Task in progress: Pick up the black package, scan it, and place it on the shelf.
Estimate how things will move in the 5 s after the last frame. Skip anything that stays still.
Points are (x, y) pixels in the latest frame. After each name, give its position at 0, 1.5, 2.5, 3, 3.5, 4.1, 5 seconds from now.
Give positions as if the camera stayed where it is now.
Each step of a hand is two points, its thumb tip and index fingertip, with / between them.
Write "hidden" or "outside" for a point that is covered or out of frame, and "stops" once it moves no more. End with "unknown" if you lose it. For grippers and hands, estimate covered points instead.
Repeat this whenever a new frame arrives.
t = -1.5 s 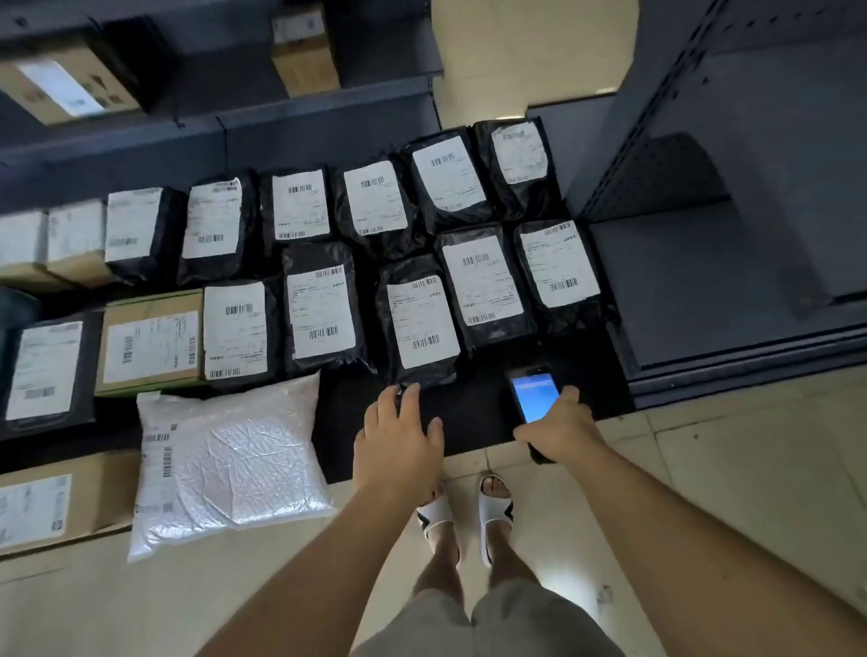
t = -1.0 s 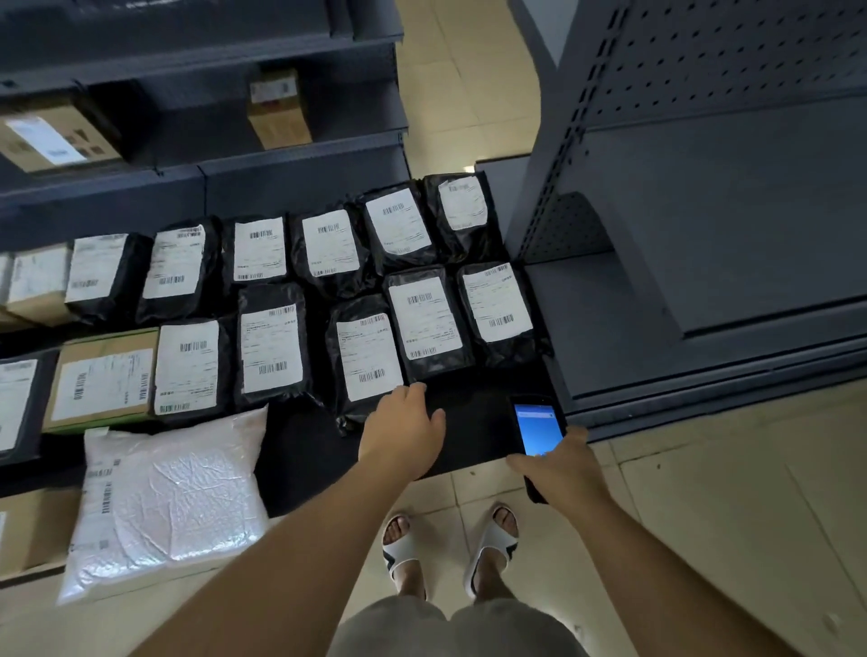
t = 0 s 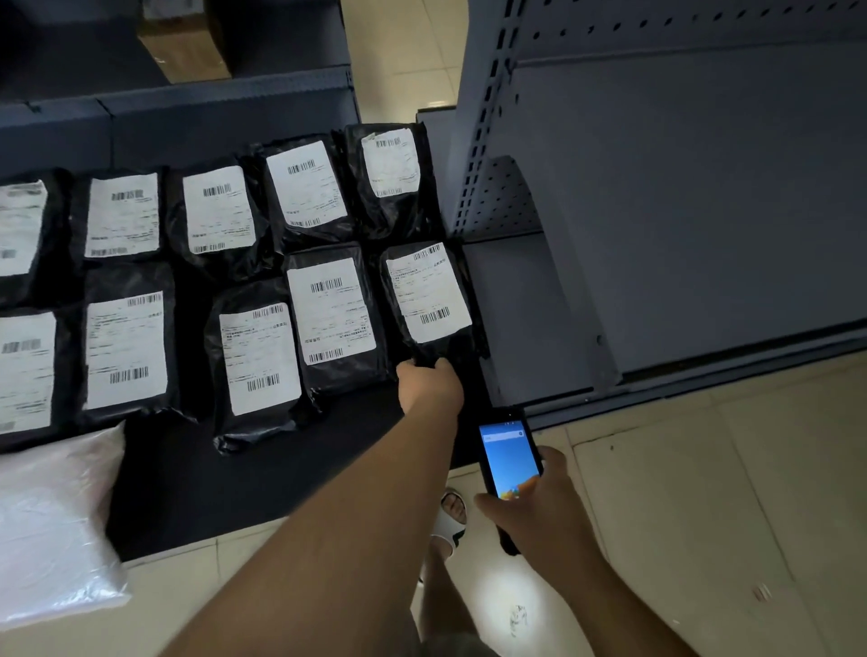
black handheld scanner phone: (511, 465) (411, 528) outside (2, 477) (240, 404) outside outside
black package with white label: (428, 301) (240, 329) outside outside (73, 238) (459, 59) (704, 132)
left hand: (435, 358)/(409, 361) (125, 300)/(143, 300) outside outside outside outside (743, 165)/(775, 150)
right hand: (479, 497)/(527, 451) (379, 638)/(447, 473) outside/(31, 336) (63, 645)/(49, 341) (233, 630)/(325, 275) outside outside

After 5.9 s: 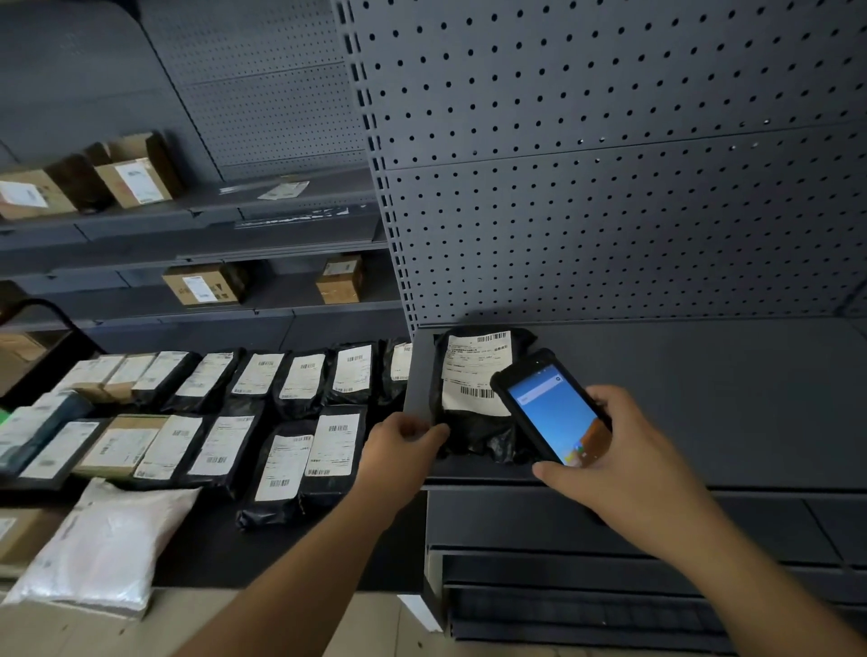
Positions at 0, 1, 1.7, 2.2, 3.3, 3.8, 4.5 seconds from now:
black handheld scanner phone: (555, 413) (308, 402) (332, 465) (349, 475) (313, 472) (218, 407) (191, 394)
black package with white label: (332, 452) (332, 452) (332, 452) (342, 439) (317, 435) (234, 381) (203, 367)
left hand: (442, 425)/(430, 433) (271, 445)/(267, 439) (320, 460)/(310, 463) (357, 452)/(320, 450) (316, 451)/(305, 445) (233, 400)/(223, 386) (207, 389)/(188, 370)
right hand: (532, 468)/(577, 397) (277, 437)/(333, 397) (301, 488)/(361, 459) (317, 492)/(375, 468) (277, 488)/(343, 466) (186, 436)/(246, 395) (152, 420)/(228, 379)

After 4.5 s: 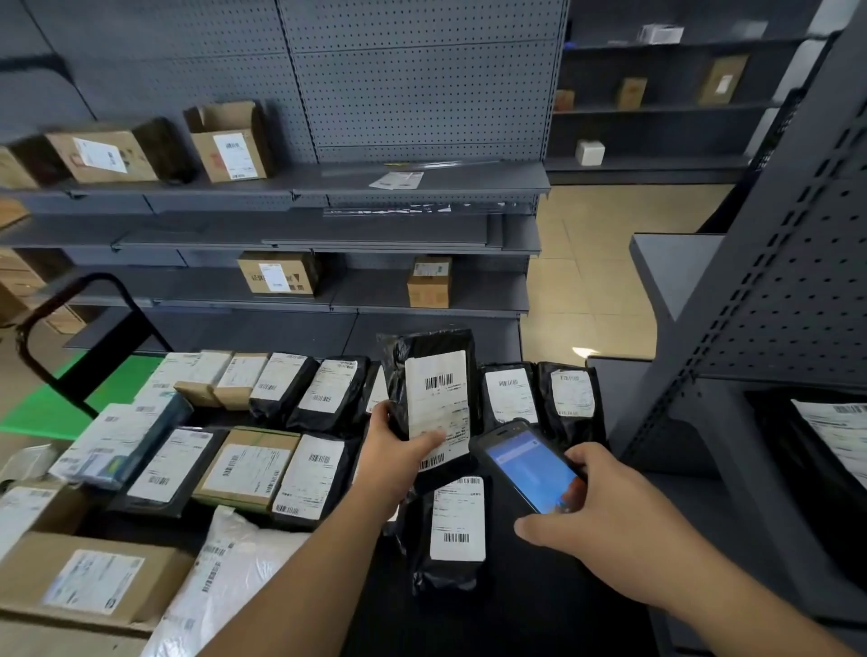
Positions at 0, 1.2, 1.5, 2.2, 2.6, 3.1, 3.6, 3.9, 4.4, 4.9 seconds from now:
black handheld scanner phone: (532, 471) outside outside hidden hidden outside outside outside outside outside
black package with white label: (436, 405) (626, 376) outside outside outside outside outside outside outside outside
left hand: (444, 435)/(410, 406) (621, 402)/(606, 379) outside outside outside outside outside outside outside outside
right hand: (513, 517)/(558, 447) outside outside unknown

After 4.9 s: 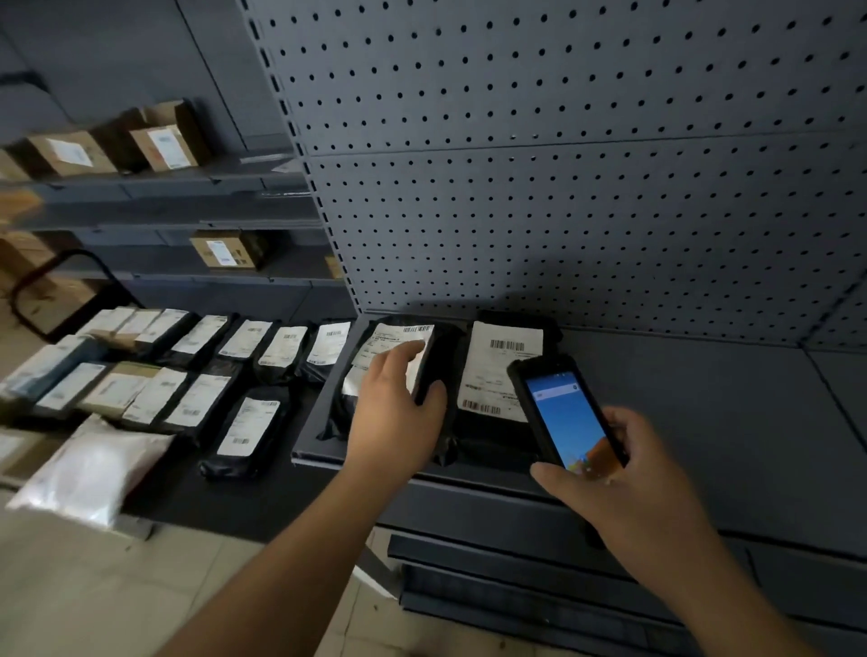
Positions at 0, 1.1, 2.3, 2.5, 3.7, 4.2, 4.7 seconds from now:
black handheld scanner phone: (569, 425) (92, 451) (214, 409) (216, 424) (212, 421) (155, 380) (124, 356)
black package with white label: (248, 432) (248, 432) (248, 432) (248, 432) (230, 388) (183, 341) (156, 309)
left hand: (436, 379)/(418, 339) outside (209, 414)/(213, 409) (219, 424)/(225, 421) (218, 384)/(213, 392) (155, 336)/(158, 342) (133, 304)/(136, 312)
right hand: (534, 466)/(581, 413) (50, 492)/(119, 441) (181, 423)/(231, 409) (185, 433)/(237, 421) (177, 433)/(234, 418) (116, 404)/(180, 380) (73, 375)/(160, 358)

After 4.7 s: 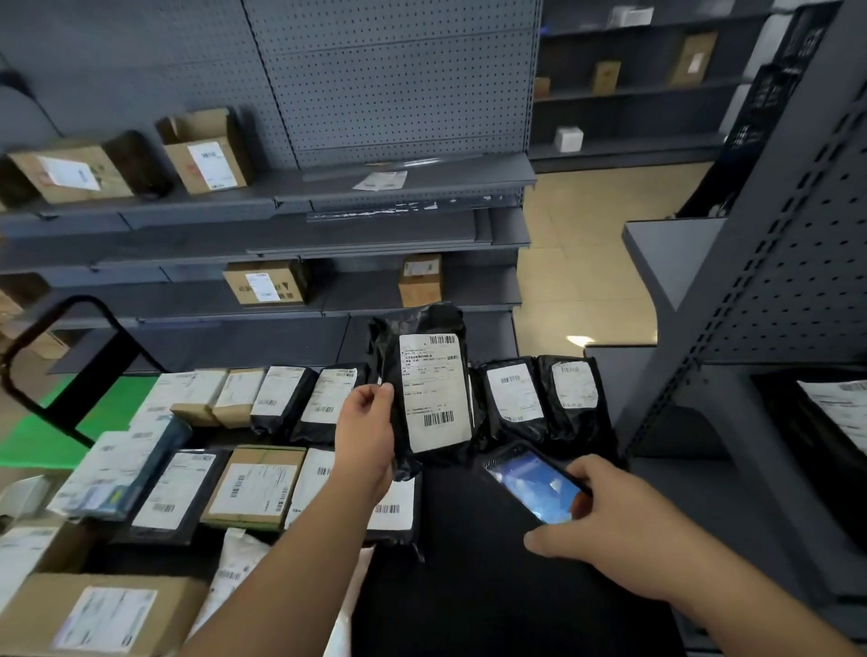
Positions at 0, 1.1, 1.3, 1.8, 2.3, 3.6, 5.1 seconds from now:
black handheld scanner phone: (538, 488) (564, 436) (669, 451) outside hidden hidden outside
black package with white label: (429, 390) (454, 378) (515, 376) (811, 444) outside hidden outside
left hand: (388, 386)/(393, 398) (411, 366)/(419, 376) (473, 362)/(479, 371) (742, 405)/(747, 414) outside unknown
right hand: (522, 542)/(555, 477) (529, 475)/(584, 432) (624, 482)/(700, 443) outside unknown

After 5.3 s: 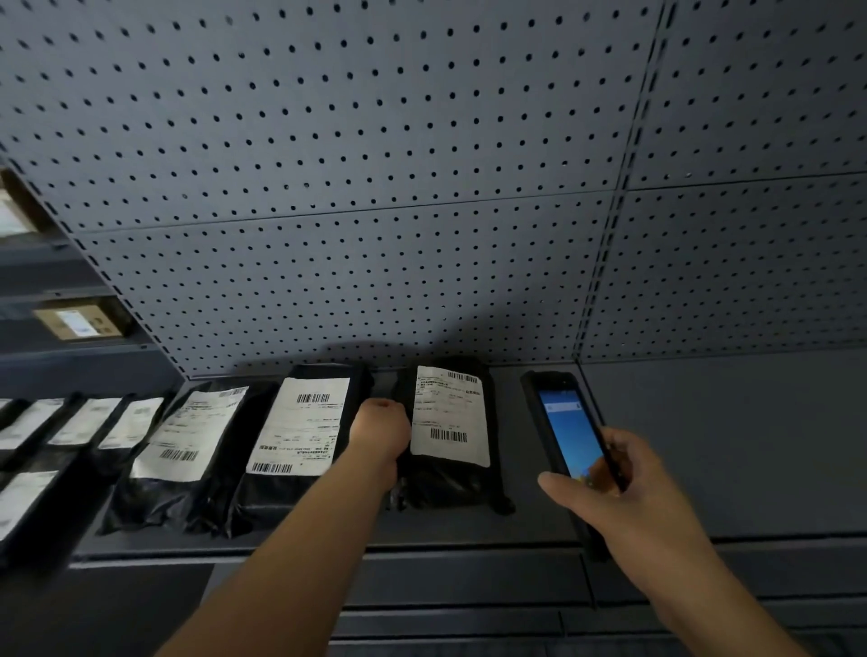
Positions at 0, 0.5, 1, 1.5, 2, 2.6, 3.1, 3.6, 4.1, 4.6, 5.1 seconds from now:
black handheld scanner phone: (573, 440) (573, 445) (555, 459) (379, 529) outside outside outside outside (34, 519) (103, 515) (149, 507)
left hand: (394, 415)/(410, 419) (379, 417)/(395, 421) (379, 421)/(365, 398) (232, 550)/(215, 503) outside outside outside outside outside (110, 462)/(130, 449) (195, 420)/(199, 422)
right hand: (543, 473)/(587, 429) (546, 483)/(583, 435) (529, 504)/(557, 443) (356, 589)/(387, 520) outside outside outside outside outside/(75, 516) (55, 525)/(127, 520) (108, 507)/(173, 511)

